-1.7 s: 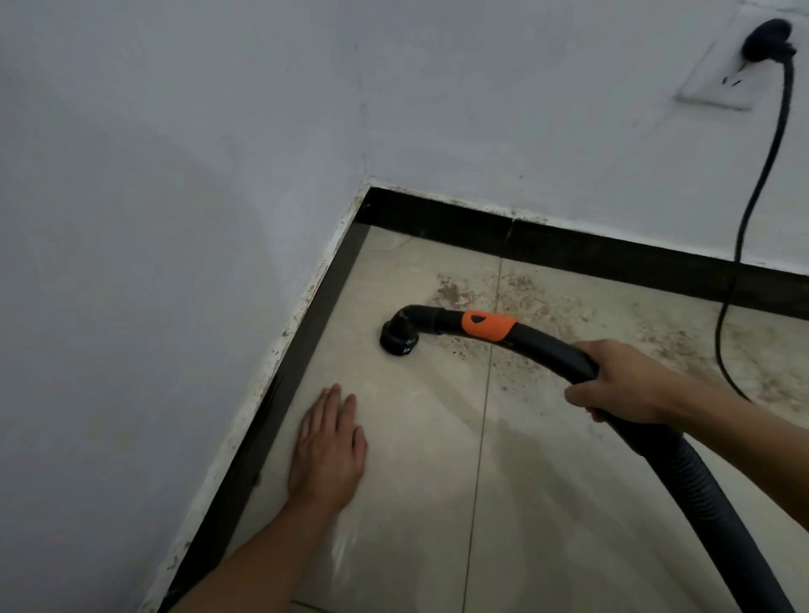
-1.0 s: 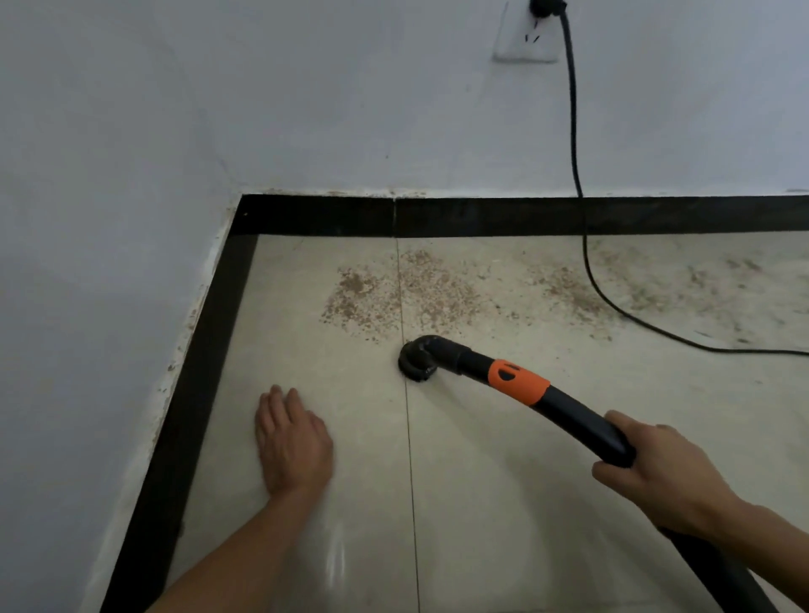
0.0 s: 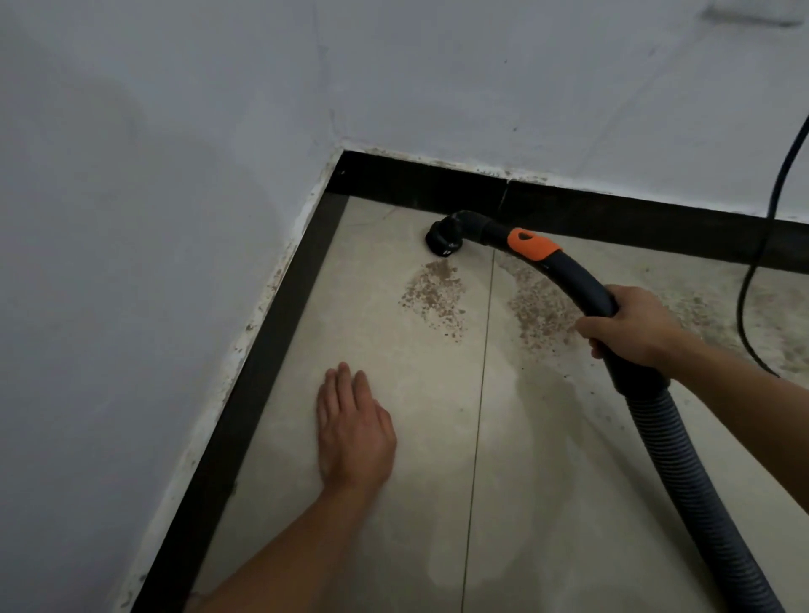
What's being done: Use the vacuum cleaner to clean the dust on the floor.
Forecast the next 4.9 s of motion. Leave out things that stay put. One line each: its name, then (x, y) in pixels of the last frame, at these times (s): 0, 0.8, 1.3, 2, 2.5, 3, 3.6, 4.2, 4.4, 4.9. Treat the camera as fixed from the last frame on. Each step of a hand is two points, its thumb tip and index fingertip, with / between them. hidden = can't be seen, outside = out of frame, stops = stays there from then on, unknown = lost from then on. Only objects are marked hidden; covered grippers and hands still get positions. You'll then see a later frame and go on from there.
black vacuum hose wand with orange slider: (533, 245) (577, 350) (528, 283) (597, 397) (760, 437) (646, 281) (615, 261) (682, 318) (713, 353) (679, 398)
left hand: (371, 404)/(356, 385) (371, 405)/(356, 386) (370, 407)/(356, 386) (368, 412)/(355, 386) (426, 397)/(410, 365) (427, 398)/(410, 366) (428, 398)/(411, 366) (429, 400)/(409, 368) stops
right hand: (576, 327)/(583, 315) (662, 456)/(657, 433) (572, 377)/(579, 365) (694, 516)/(699, 498) outside (672, 383)/(682, 386) (662, 350)/(674, 338) (748, 433)/(757, 418) (789, 486)/(795, 473) (754, 535)/(774, 527)

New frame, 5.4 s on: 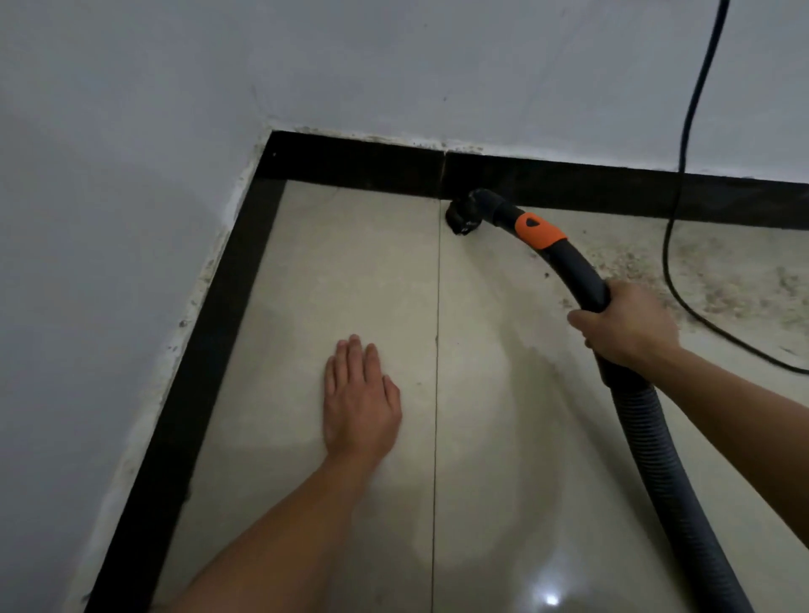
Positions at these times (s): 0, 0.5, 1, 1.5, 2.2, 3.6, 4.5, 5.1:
black vacuum hose wand with orange slider: (538, 231) (461, 211) (668, 245) (667, 275) (732, 415) (745, 312) (724, 273) (730, 287)
left hand: (382, 380)/(365, 354) (383, 378)/(365, 354) (384, 381)/(365, 359) (384, 381)/(364, 358) (468, 389)/(457, 359) (483, 371)/(466, 346) stops
right hand: (571, 315)/(588, 304) (508, 283)/(522, 267) (692, 340)/(711, 332) (720, 376)/(735, 363) outside (759, 417)/(775, 415) (771, 373)/(781, 365) (758, 389)/(771, 386)

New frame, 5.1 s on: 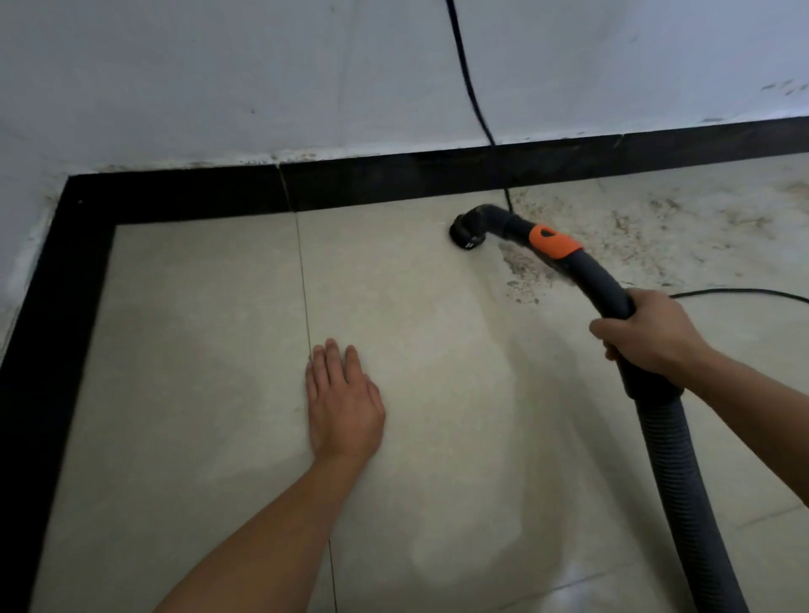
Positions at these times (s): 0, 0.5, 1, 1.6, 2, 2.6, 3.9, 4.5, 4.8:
black vacuum hose wand with orange slider: (554, 243) (442, 223) (517, 285) (730, 438) (618, 362) (606, 285) (640, 361) (785, 423) outside
left hand: (362, 378)/(345, 357) (361, 378)/(345, 356) (362, 380)/(346, 358) (415, 373)/(400, 347) (417, 374)/(401, 347) (416, 370)/(401, 343) (417, 378)/(401, 354) (499, 365)/(487, 333) (498, 335)/(484, 308)
right hand: (595, 329)/(604, 324) (482, 297)/(492, 281) (582, 371)/(589, 355) (784, 588)/outside (660, 476)/(684, 474) (624, 381)/(635, 376) (698, 482)/(709, 469) outside outside

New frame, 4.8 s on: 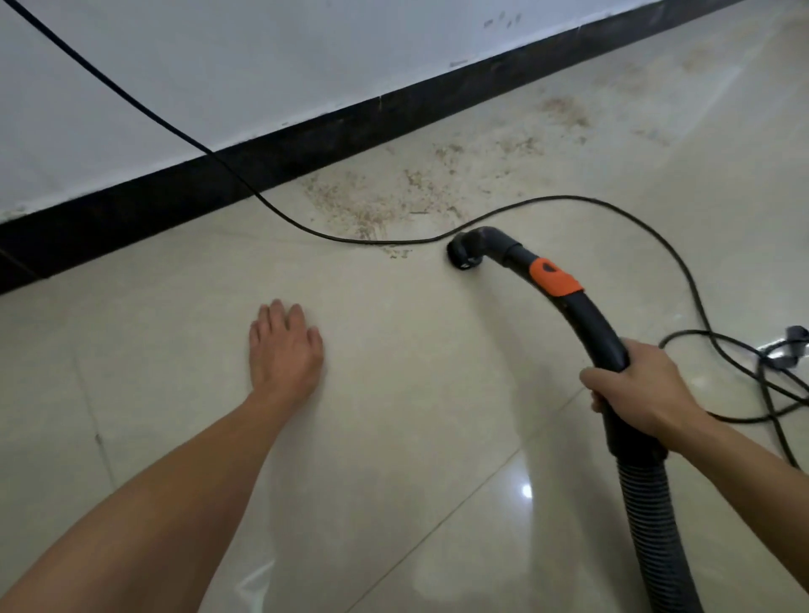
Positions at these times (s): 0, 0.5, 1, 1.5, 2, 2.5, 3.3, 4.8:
black vacuum hose wand with orange slider: (555, 278) (479, 257) (518, 234) (462, 230) (406, 167) (375, 167) (448, 225) (414, 257)
left hand: (309, 329)/(291, 307) (271, 289)/(248, 275) (270, 289)/(248, 279) (270, 290)/(249, 280) (270, 288)/(250, 281) (270, 288)/(250, 280) (270, 286)/(250, 280) (265, 299)/(251, 280)
right hand: (587, 381)/(594, 373) (515, 350)/(525, 339) (541, 329)/(546, 320) (501, 316)/(507, 305) (434, 242)/(441, 232) (406, 237)/(412, 225) (499, 299)/(499, 282) (478, 322)/(486, 304)

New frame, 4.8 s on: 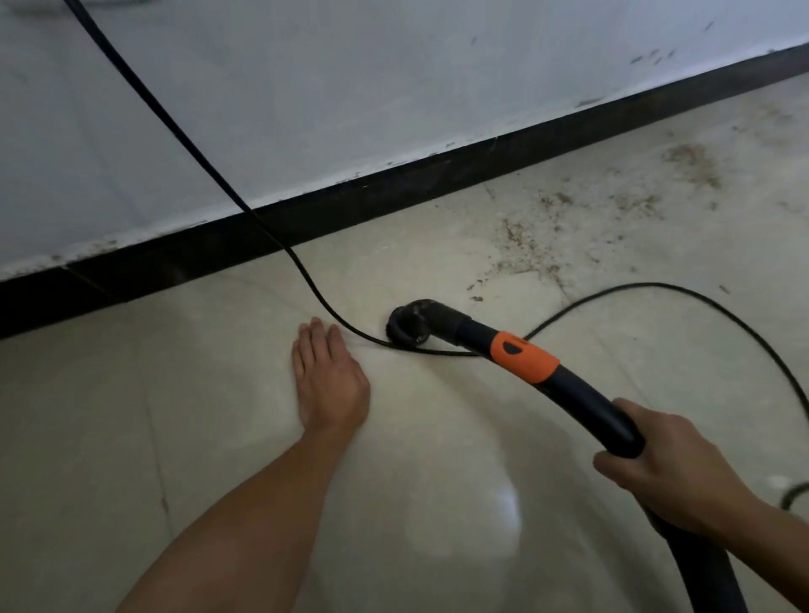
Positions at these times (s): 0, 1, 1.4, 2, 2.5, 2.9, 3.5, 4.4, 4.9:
black vacuum hose wand with orange slider: (523, 358) (581, 275) (540, 224) (616, 268) outside (710, 390) (613, 437) (782, 398) (713, 345)
black power cord: (461, 354) (461, 354) (461, 354) (461, 354) (493, 367) (473, 355) (441, 352) (530, 362) (493, 405)
left hand: (342, 360)/(329, 334) (370, 354)/(339, 339) (369, 354)/(338, 337) (374, 352)/(344, 340) (479, 367)/(467, 357) (460, 345)/(442, 324) (417, 352)/(423, 322) (511, 366)/(516, 359) (484, 336)/(478, 328)
right hand: (596, 464)/(611, 448) (589, 377)/(607, 372) (549, 313)/(562, 303) (685, 350)/(700, 333) outside (764, 516)/(783, 509) (695, 551)/(719, 544) outside (748, 454)/(762, 453)

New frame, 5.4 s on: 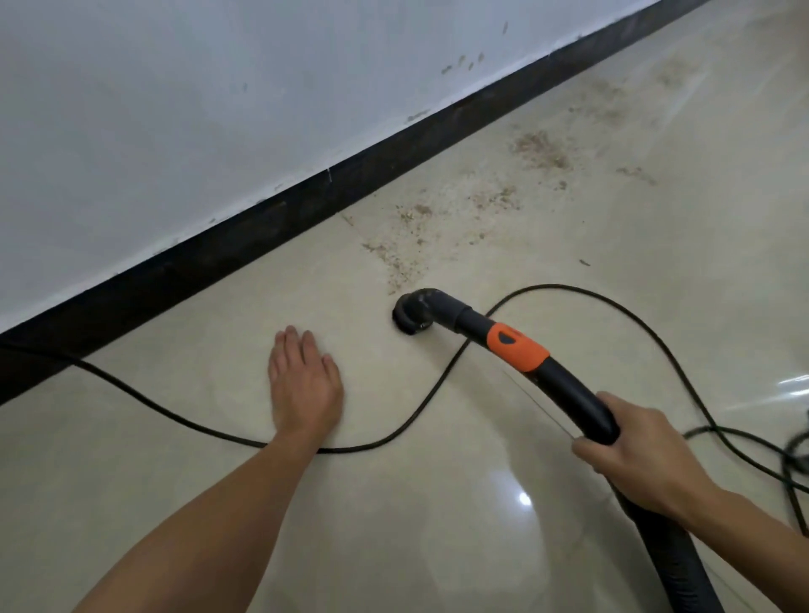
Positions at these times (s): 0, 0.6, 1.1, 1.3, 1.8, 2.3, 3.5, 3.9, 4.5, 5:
black vacuum hose wand with orange slider: (517, 348) (502, 304) (464, 271) (464, 251) (422, 220) (390, 234) (623, 275) (532, 260) (488, 203) (466, 195)
left hand: (321, 361)/(302, 341) (320, 359)/(301, 339) (320, 357)/(301, 335) (321, 356)/(302, 334) (321, 358)/(302, 340) (315, 361)/(300, 337) (359, 325)/(342, 301) (366, 322)/(342, 303) stops
right hand: (576, 447)/(592, 437) (545, 392)/(562, 386) (505, 356)/(520, 350) (496, 335)/(510, 329) (455, 298)/(465, 291) (434, 308)/(449, 298) (640, 374)/(656, 373) (567, 346)/(577, 339) (511, 279)/(523, 273) (511, 266)/(517, 259)

